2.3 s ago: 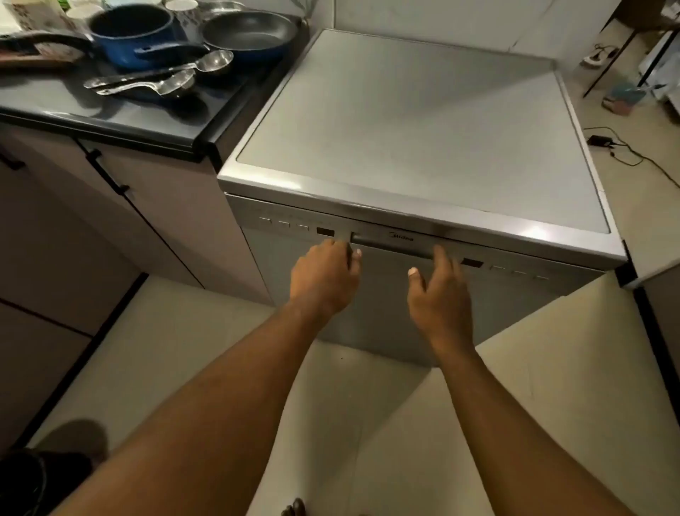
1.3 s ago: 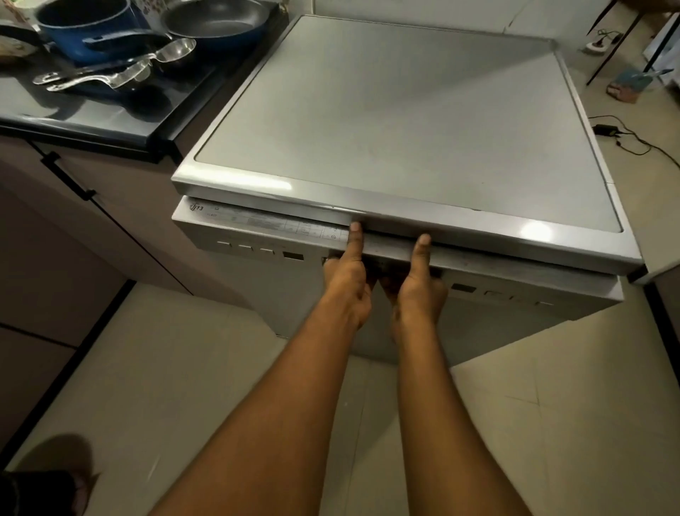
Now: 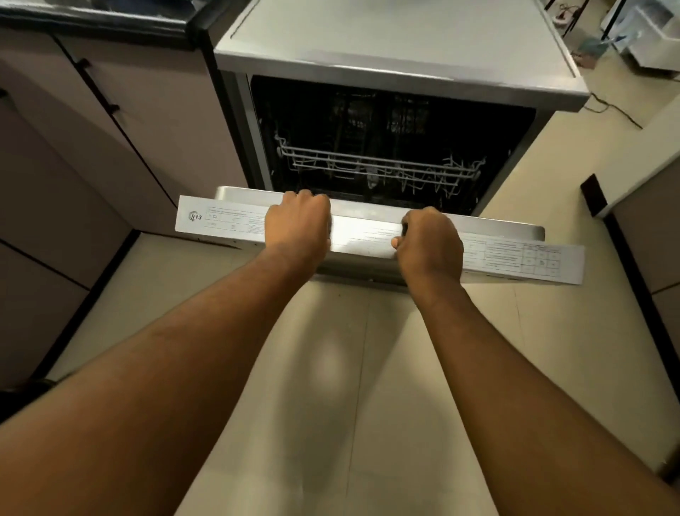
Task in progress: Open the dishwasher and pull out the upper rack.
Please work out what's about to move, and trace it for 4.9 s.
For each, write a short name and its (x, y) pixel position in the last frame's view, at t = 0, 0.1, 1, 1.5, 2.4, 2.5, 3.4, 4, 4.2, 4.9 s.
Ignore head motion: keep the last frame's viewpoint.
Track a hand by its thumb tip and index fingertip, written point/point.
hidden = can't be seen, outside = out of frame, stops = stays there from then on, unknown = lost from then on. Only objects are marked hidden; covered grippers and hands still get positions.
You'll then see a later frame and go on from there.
stainless steel dishwasher door: (370, 250) (365, 256) (348, 356) (345, 365) (347, 358) (350, 360) (349, 354) stops
left hand: (320, 231)/(319, 219) (316, 254)/(317, 238) (294, 451)/(296, 442) (299, 480)/(298, 478) (301, 494)/(300, 459) (301, 491)/(301, 459) (289, 364)/(297, 323) (335, 291)/(344, 250) (338, 270)/(348, 232) (342, 192)/(341, 153)
right hand: (398, 239)/(405, 232) (395, 261)/(402, 255) (367, 469)/(364, 452) (353, 502)/(351, 484) (348, 496)/(349, 473) (345, 495)/(347, 471) (334, 380)/(349, 334) (384, 298)/(397, 256) (391, 274)/(403, 235) (410, 198)/(418, 163)

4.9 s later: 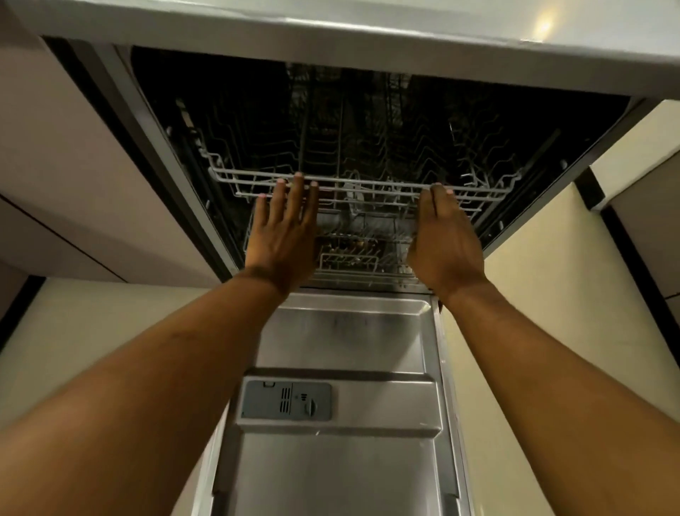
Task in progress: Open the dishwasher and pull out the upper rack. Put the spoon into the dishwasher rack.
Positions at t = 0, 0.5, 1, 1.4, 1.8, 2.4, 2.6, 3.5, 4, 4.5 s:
grey wire upper dishwasher rack: (359, 149) (360, 150) (358, 177) (357, 218) (359, 256) (356, 303) (358, 314) (383, 296) stops
left hand: (316, 237)/(310, 177) (325, 227)/(314, 166) (302, 261)/(309, 226) (272, 326)/(296, 300) (271, 425)/(295, 399) outside outside outside unknown
right hand: (422, 240)/(431, 187) (420, 229)/(422, 194) (432, 298)/(430, 254) (425, 380)/(434, 324) (445, 484)/(449, 414) outside outside outside unknown

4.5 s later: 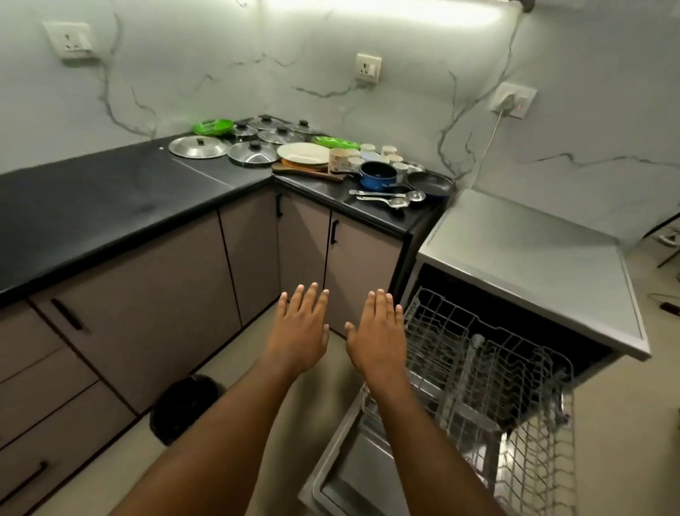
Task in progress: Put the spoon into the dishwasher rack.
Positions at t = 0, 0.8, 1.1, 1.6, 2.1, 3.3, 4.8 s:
short steel ladle: (387, 201) (387, 201) (387, 201) (387, 201) (387, 201) (387, 200) (390, 266)
left hand: (325, 314)/(321, 278) (291, 221)/(295, 196) (306, 213)/(312, 192) (329, 198)/(335, 180) (345, 196)/(354, 181) (341, 202)/(346, 199) (341, 267)/(347, 252)
right hand: (346, 314)/(374, 282) (317, 224)/(340, 205) (332, 216)/(354, 200) (354, 203)/(373, 191) (367, 194)/(378, 195) (382, 198)/(376, 197) (370, 275)/(376, 271)

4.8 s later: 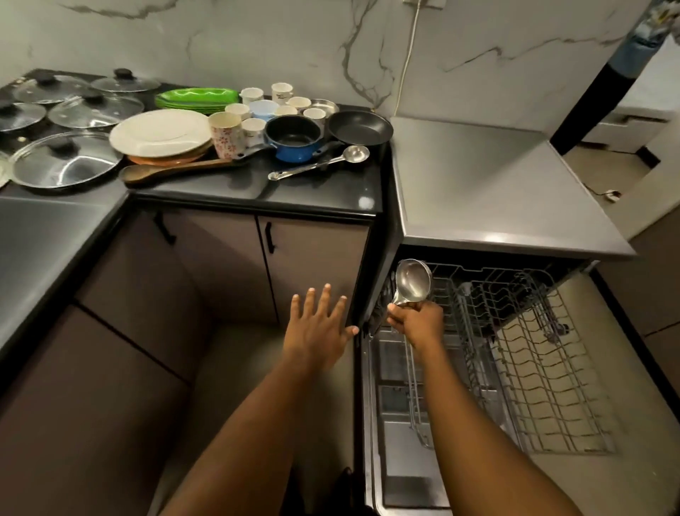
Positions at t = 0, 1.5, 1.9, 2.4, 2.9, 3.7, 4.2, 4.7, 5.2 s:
short steel ladle: (409, 289) (657, 490) outside (618, 423) (592, 415) (597, 430) stops
left hand: (354, 327)/(342, 293) outside/(575, 477) (576, 491)/(559, 442) (575, 502)/(546, 449) (582, 505)/(549, 451) (580, 507)/(546, 449) (580, 503)/(559, 449) (556, 497)/(531, 440) (370, 455)/(350, 396)
right hand: (389, 312)/(394, 305) (645, 508)/(659, 504) (667, 455)/outside (607, 428)/(616, 423) (589, 424)/(591, 418) (612, 449)/(617, 424) (618, 475)/(627, 447) (578, 476)/(573, 440) (407, 431)/(399, 379)

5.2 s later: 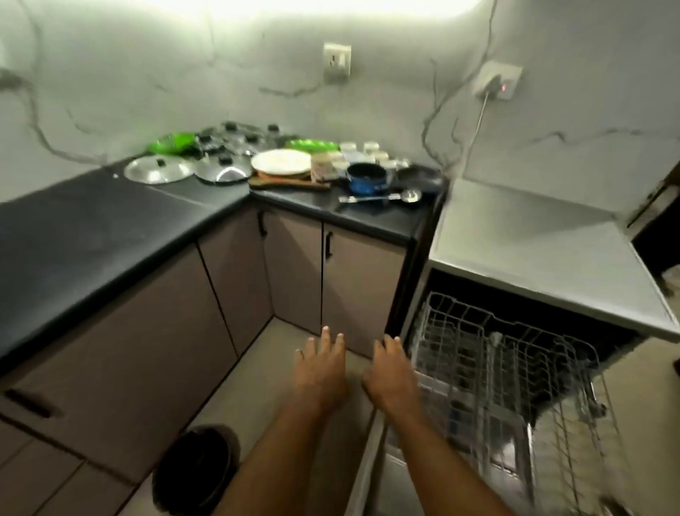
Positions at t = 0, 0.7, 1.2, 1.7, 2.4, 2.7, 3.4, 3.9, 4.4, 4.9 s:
long steel ladle: (385, 198) (385, 198) (385, 198) (385, 198) (384, 198) (384, 201) (381, 234) (382, 293) (377, 363) (448, 488)
left hand: (331, 363)/(332, 322) (279, 269)/(282, 237) (316, 232)/(319, 208) (325, 213)/(334, 193) (326, 207)/(333, 206) (326, 208)/(334, 203) (342, 234)/(349, 214) (348, 297)/(349, 275) (342, 366)/(344, 334) (410, 462)/(414, 415)
right hand: (364, 361)/(373, 329) (304, 260)/(316, 237) (339, 224)/(352, 210) (363, 201)/(375, 196) (381, 198)/(379, 201) (381, 198)/(381, 200) (378, 237)/(378, 238) (380, 295)/(382, 292) (375, 370)/(377, 370) (447, 487)/(452, 480)

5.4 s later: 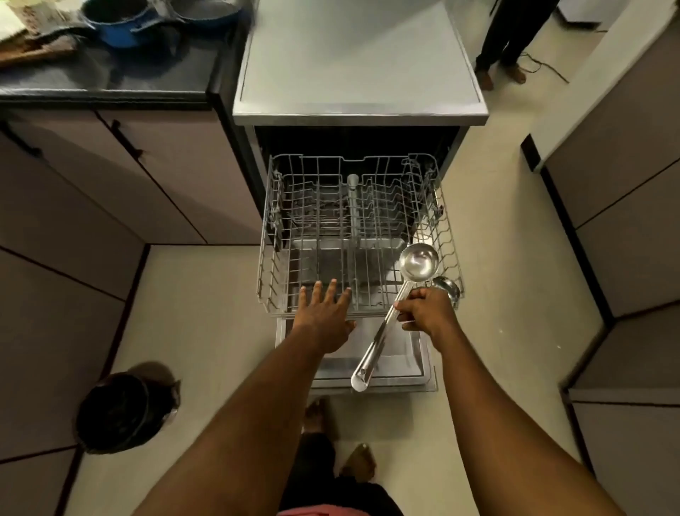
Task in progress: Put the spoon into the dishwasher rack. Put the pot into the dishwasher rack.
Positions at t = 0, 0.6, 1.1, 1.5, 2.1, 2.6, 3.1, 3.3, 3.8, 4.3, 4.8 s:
long steel ladle: (398, 303) (462, 224) (488, 198) (469, 192) (439, 223) (436, 218) (427, 231) stops
left hand: (355, 316)/(348, 280) (386, 275)/(384, 254) (382, 276)/(386, 251) (383, 273)/(382, 245) (385, 278)/(384, 246) (386, 280)/(384, 246) (386, 280)/(385, 247) (385, 282)/(386, 249) (378, 285)/(370, 258) (341, 287)/(320, 258) (172, 247)/(140, 220)
right hand: (398, 305)/(401, 303) (453, 225)/(457, 224) (472, 200)/(478, 195) (454, 195)/(458, 195) (429, 222)/(440, 217) (427, 223)/(432, 214) (425, 243)/(429, 234) (431, 245)/(435, 241) (403, 272)/(409, 260) (367, 273)/(369, 252) (214, 227)/(216, 187)

